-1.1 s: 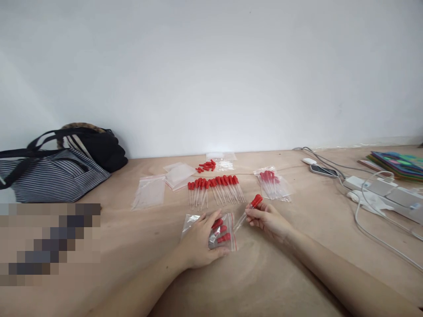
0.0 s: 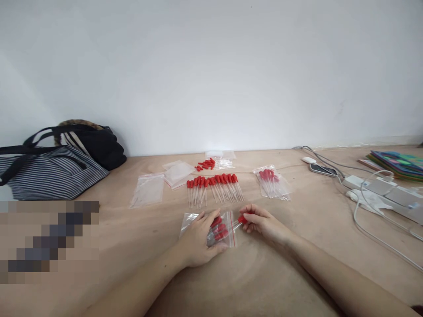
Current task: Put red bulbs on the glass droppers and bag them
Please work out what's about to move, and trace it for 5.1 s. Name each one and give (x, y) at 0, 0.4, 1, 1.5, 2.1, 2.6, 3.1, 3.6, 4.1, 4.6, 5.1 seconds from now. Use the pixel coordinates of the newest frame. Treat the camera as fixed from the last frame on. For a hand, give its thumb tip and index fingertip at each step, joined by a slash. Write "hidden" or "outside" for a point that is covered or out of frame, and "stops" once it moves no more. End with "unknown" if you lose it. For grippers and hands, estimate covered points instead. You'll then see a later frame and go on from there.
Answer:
clear zip bag of droppers: (210, 229) (208, 229) (209, 228) (210, 228) (210, 228) (212, 235) (219, 222) (224, 206) (223, 202) stops
small bunch of red-bulb glass droppers: (236, 225) (230, 228) (222, 230) hidden hidden hidden hidden hidden hidden hidden hidden
left hand: (224, 247)/(223, 212) (224, 246)/(224, 212) (224, 246)/(223, 213) (225, 246)/(224, 215) (217, 235)/(218, 214) (219, 255)/(222, 224) (216, 235)/(220, 215) (231, 232)/(223, 222) (223, 224)/(219, 214) (213, 212)/(215, 216) (218, 218)/(214, 219)
right hand: (242, 214)/(243, 213) (237, 223)/(238, 223) (231, 231)/(232, 229) (227, 234)/(224, 230) (233, 220)/(241, 227) (233, 220)/(230, 217) (232, 215)/(238, 216) (239, 206)/(244, 208) (234, 219)/(233, 214) (235, 216)/(233, 221) (231, 217)/(229, 218)

